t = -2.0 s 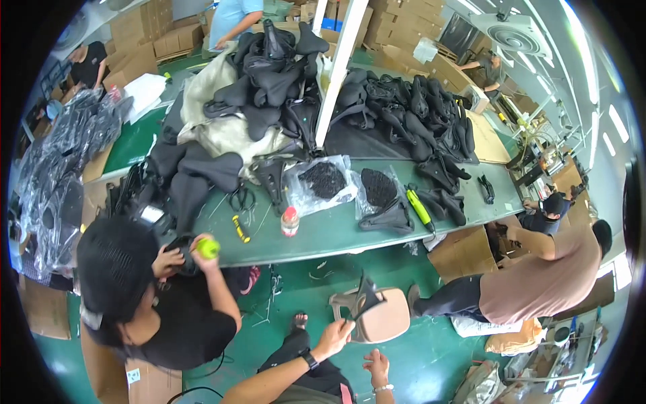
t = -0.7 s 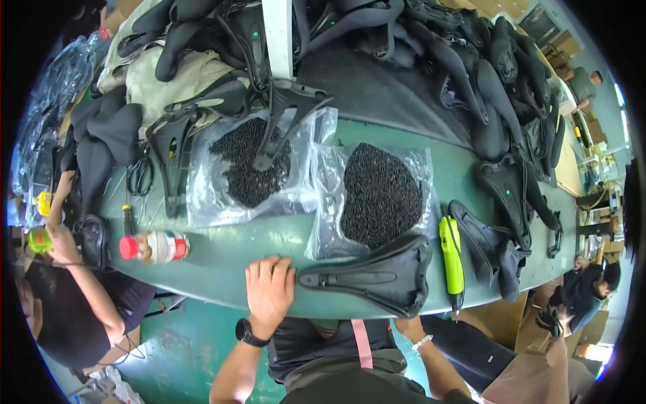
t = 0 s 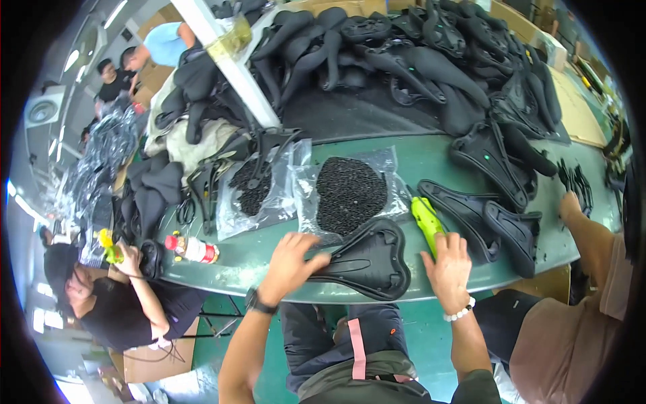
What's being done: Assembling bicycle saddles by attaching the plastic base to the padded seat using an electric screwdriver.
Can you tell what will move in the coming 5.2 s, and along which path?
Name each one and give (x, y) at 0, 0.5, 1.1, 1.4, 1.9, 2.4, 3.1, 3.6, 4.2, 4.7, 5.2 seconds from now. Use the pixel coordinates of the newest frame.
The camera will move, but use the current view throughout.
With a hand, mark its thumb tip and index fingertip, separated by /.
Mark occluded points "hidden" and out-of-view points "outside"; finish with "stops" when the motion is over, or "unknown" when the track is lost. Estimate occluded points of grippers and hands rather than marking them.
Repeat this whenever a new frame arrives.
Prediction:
green electric screwdriver: (429, 226) (455, 238) (466, 295) (458, 292) (436, 275) (403, 256) (361, 270) (371, 259) (396, 261) (372, 266) (387, 264)
black saddle with plastic base: (365, 263) (362, 261) (362, 261) (350, 253) (324, 244) (324, 244) (326, 250) (325, 250) (318, 256) (325, 249) (331, 257)
left hand: (325, 258)/(317, 236) (334, 197)/(330, 194) (378, 281)/(378, 273) (378, 284)/(381, 272) (362, 266)/(362, 251) (315, 212)/(312, 210) (346, 271)/(340, 265) (347, 271)/(344, 259) (329, 206)/(329, 201) (345, 270)/(352, 258) (355, 271)/(356, 260)
right hand: (426, 256)/(440, 237) (442, 267)/(449, 238) (468, 359)/(449, 249) (458, 359)/(436, 244) (437, 340)/(409, 230) (405, 314)/(368, 220) (354, 319)/(327, 239) (336, 263)/(343, 229) (402, 308)/(358, 233) (355, 284)/(337, 241) (354, 286)/(354, 233)

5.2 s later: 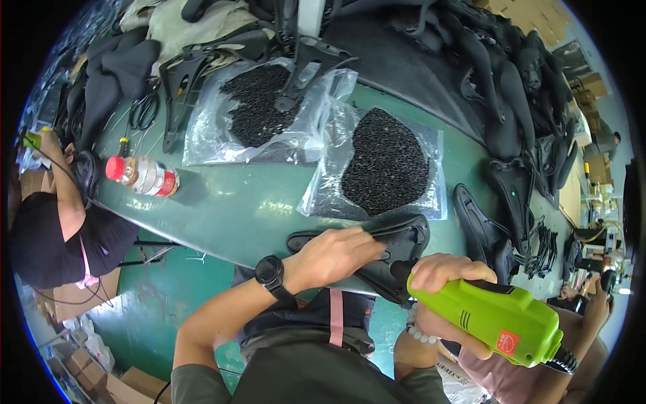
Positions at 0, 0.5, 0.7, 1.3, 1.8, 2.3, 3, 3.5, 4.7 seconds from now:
green electric screwdriver: (482, 313) (500, 310) (509, 315) (508, 282) (497, 265) (503, 270) (518, 288) (522, 289) (506, 271)
black saddle with plastic base: (378, 258) (402, 254) (413, 256) (431, 261) (391, 256) (375, 269) (383, 255) (383, 255) (374, 263)
left hand: (372, 262)/(378, 250) (388, 267)/(393, 257) (394, 266)/(398, 257) (368, 154)/(363, 147) (389, 254)/(397, 246) (412, 256)/(402, 250) (392, 165)/(382, 149) (390, 178)/(383, 176) (419, 260)/(420, 246)
right hand: (451, 334)/(468, 271) (488, 362)/(493, 263) (487, 312)/(496, 270) (491, 336)/(492, 225) (477, 303)/(475, 223) (513, 312)/(496, 222) (528, 330)/(524, 244) (514, 338)/(524, 246) (517, 310)/(501, 232)

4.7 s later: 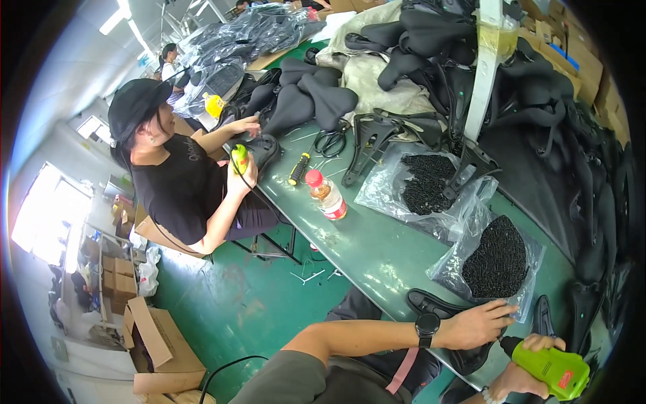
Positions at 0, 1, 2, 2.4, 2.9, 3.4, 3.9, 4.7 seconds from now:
green electric screwdriver: (548, 367) outside (516, 399) outside outside outside outside (526, 393)
left hand: (491, 344)/(496, 334) (498, 310)/(498, 304) (462, 355)/(461, 346) (467, 359)/(471, 352) (456, 375)/(482, 350) (448, 372)/(469, 347) (427, 326)/(450, 295) (491, 258)/(493, 243)

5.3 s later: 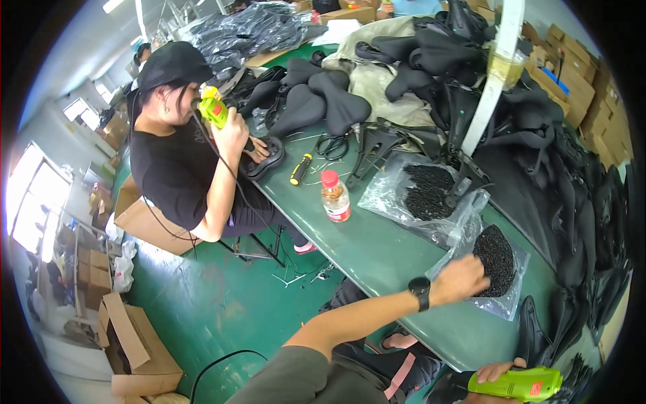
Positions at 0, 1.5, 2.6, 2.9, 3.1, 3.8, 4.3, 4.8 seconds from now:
green electric screwdriver: (515, 385) (519, 383) outside (516, 394) (514, 355) (499, 336) (544, 366) (547, 353)
black plastic saddle base: (467, 177) (467, 177) (467, 175) (501, 303) (476, 333) (470, 338) stops
black padded seat with green dot: hidden (571, 196) (481, 335) (481, 335) (481, 335) (485, 327) stops
left hand: (482, 284)/(474, 280) (571, 241)/(560, 231) (451, 203)/(445, 195) (428, 298)/(437, 292) (413, 329)/(425, 322) (448, 357)/(477, 342) (444, 356)/(478, 342) (450, 354)/(476, 342)
right hand: outside/(519, 358) outside/(515, 365) outside/(502, 393) outside/(507, 378) (497, 360)/(503, 359) (490, 346)/(499, 348) (530, 387)/(546, 345) (532, 348)/(539, 333)

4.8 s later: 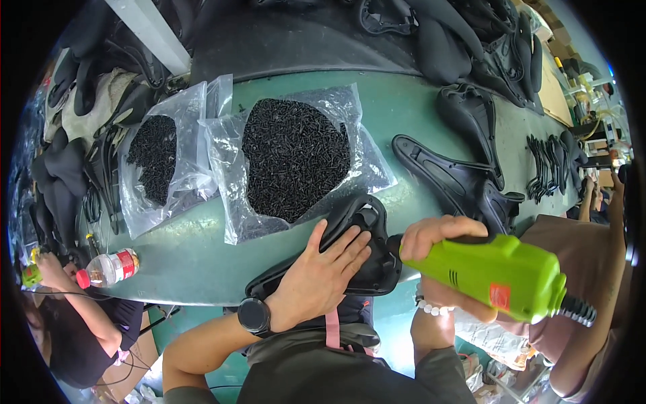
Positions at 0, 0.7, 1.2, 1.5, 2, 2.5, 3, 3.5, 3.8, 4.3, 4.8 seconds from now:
green electric screwdriver: (482, 271) (477, 266) (479, 272) (485, 261) (456, 303) (466, 280) (476, 283) (473, 283) (491, 312) (448, 286) (382, 402)
left hand: (345, 289)/(366, 251) (330, 296)/(342, 265) (275, 301)/(270, 288) (275, 303)/(269, 288) (276, 304)/(275, 285) (295, 304)/(296, 281) (347, 287)/(360, 260) (347, 285)/(359, 259) (344, 292)/(358, 262) (257, 167)/(255, 163) (285, 303)/(277, 295)
right hand: (442, 279)/(442, 236) (493, 322)/(451, 197) (509, 325)/(450, 244) (525, 311)/(459, 225) (446, 321)/(414, 263) (484, 323)/(428, 228) (498, 322)/(453, 244) (452, 282)/(438, 253) (464, 316)/(444, 284) (446, 341)/(432, 218) outside/(379, 370)

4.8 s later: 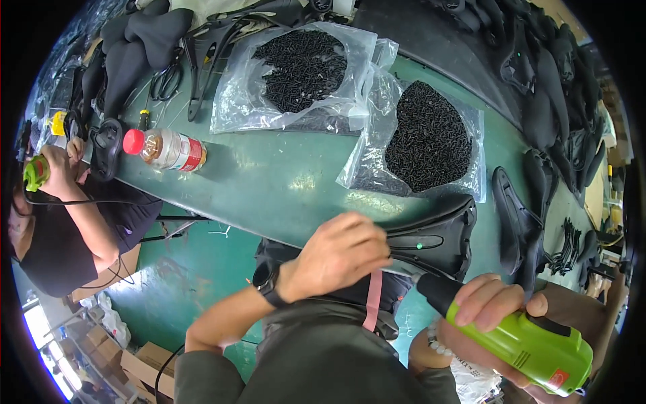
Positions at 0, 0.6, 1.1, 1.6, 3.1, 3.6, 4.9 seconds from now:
green electric screwdriver: (515, 339) (473, 347) (465, 270) (399, 254) (430, 302) (516, 333) (518, 342)
black plastic saddle base: (432, 242) (432, 242) (416, 241) (435, 245) (421, 233) (408, 243) (408, 242)
black padded seat with green dot: (428, 236) (428, 236) (415, 228) (438, 225) (418, 220) (404, 237) (404, 237)
left hand: (385, 261)/(387, 249) (358, 283)/(362, 274) (362, 255)/(357, 224) (364, 251)/(361, 231) (365, 251)/(362, 232) (346, 238)/(338, 213) (406, 279)/(415, 278)
right hand: (509, 393)/(540, 296) (476, 400)/(493, 311) (485, 312)/(434, 242) (398, 282)/(384, 249) (398, 325)/(408, 251) (525, 369)/(533, 298) (520, 401)/(551, 315)

